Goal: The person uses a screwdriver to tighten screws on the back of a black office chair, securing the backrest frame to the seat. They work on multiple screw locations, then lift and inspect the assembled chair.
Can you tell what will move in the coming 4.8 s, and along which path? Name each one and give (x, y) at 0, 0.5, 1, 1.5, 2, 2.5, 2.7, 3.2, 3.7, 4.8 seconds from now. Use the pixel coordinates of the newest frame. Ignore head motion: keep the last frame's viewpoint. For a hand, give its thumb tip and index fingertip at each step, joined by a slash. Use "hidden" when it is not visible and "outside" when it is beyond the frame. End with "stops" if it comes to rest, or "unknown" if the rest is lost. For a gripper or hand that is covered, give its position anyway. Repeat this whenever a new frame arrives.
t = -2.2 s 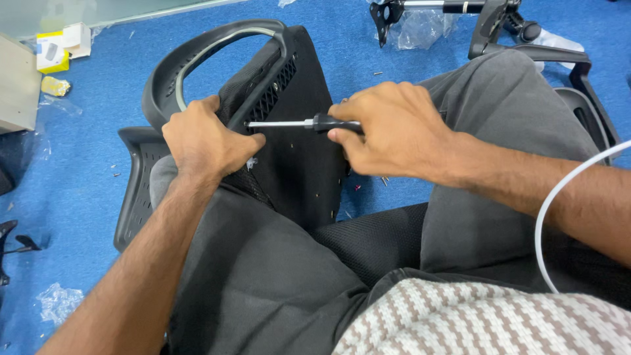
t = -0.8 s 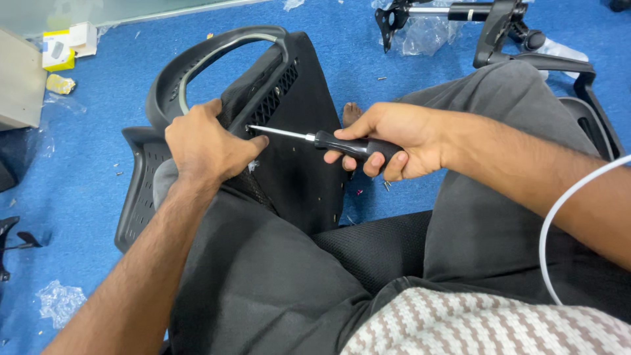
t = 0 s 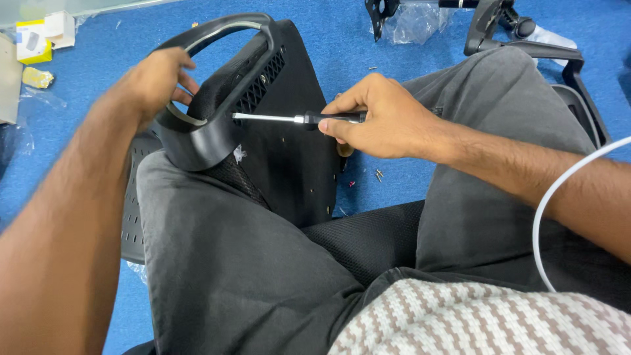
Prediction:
black-handled flat screwdriver: (311, 120) (306, 119) (310, 130) (321, 126) (304, 141) (349, 127) (384, 119) (398, 101) (369, 100) (344, 148)
black chair seat with attached armrest: (268, 123) (263, 121) (266, 122) (269, 123) (265, 120) (273, 119) (270, 126) (282, 129) (278, 128) (274, 134)
left hand: (187, 58)/(197, 79) (234, 34)/(219, 56) (243, 63)/(226, 86) (242, 61)/(240, 94) (238, 63)/(232, 91) (253, 50)/(235, 77) (261, 89)/(221, 86) (267, 118)/(218, 76) (249, 138)/(213, 107) (248, 102)/(229, 82)
right hand: (324, 125)/(319, 125) (319, 122)/(316, 122) (318, 129)/(336, 148) (336, 137)/(336, 126) (314, 152)/(326, 163) (353, 124)/(361, 144) (377, 122)/(402, 139) (398, 108)/(400, 119) (368, 106)/(369, 110) (334, 175)/(352, 202)

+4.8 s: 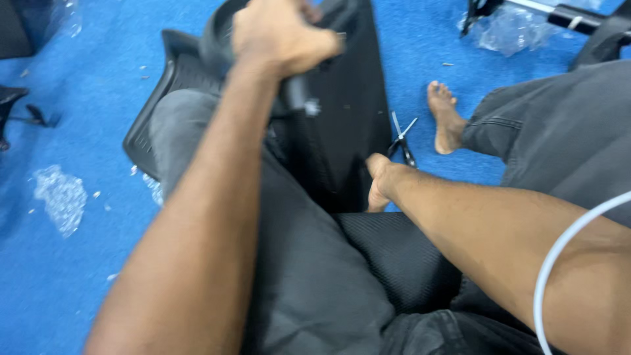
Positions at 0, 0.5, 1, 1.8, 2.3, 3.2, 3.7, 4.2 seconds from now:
black chair seat with attached armrest: (330, 99) (316, 80) (355, 90) (312, 60) (350, 52) (351, 32) (324, 31) (290, 20)
black loop armrest with grey trim: hidden hidden hidden hidden (287, 141) (271, 75) (296, 88) (330, 21)
right hand: (372, 162)/(380, 195) (362, 167)/(356, 193) (390, 159)/(365, 191) (372, 85)/(349, 106) (398, 6)/(364, 79) (410, 7)/(379, 73) (398, 61)/(361, 91) (402, 79)/(363, 88)

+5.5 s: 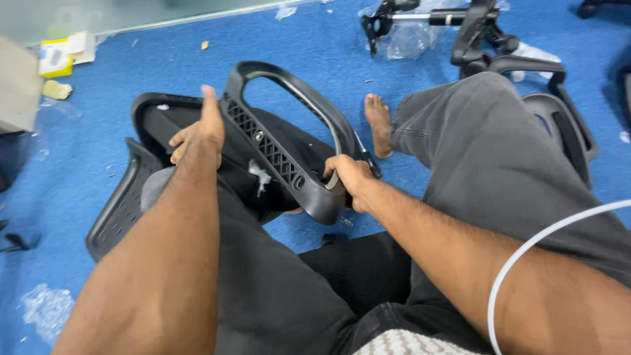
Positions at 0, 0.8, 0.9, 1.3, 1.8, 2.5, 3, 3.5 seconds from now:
black chair seat with attached armrest: (242, 153) (235, 130) (235, 132) (237, 129) (231, 113) (250, 111) (253, 116) (249, 118)
black loop armrest with grey trim: (291, 138) (317, 152) (316, 155) (316, 168) (322, 161) (322, 152) (315, 153) (314, 162)
left hand: (211, 94)/(168, 147) (220, 116)/(204, 136) (221, 116)/(208, 134) (223, 111)/(216, 129) (323, 123)/(233, 101) (317, 128)/(260, 95) (315, 132)/(258, 101) (314, 128)/(259, 111)
right hand: (329, 171)/(330, 177) (317, 154)/(300, 186) (316, 157)/(306, 200) (309, 175)/(282, 193) (320, 153)/(293, 170) (317, 173)/(319, 182) (277, 190)/(303, 181) (274, 194)/(302, 188)

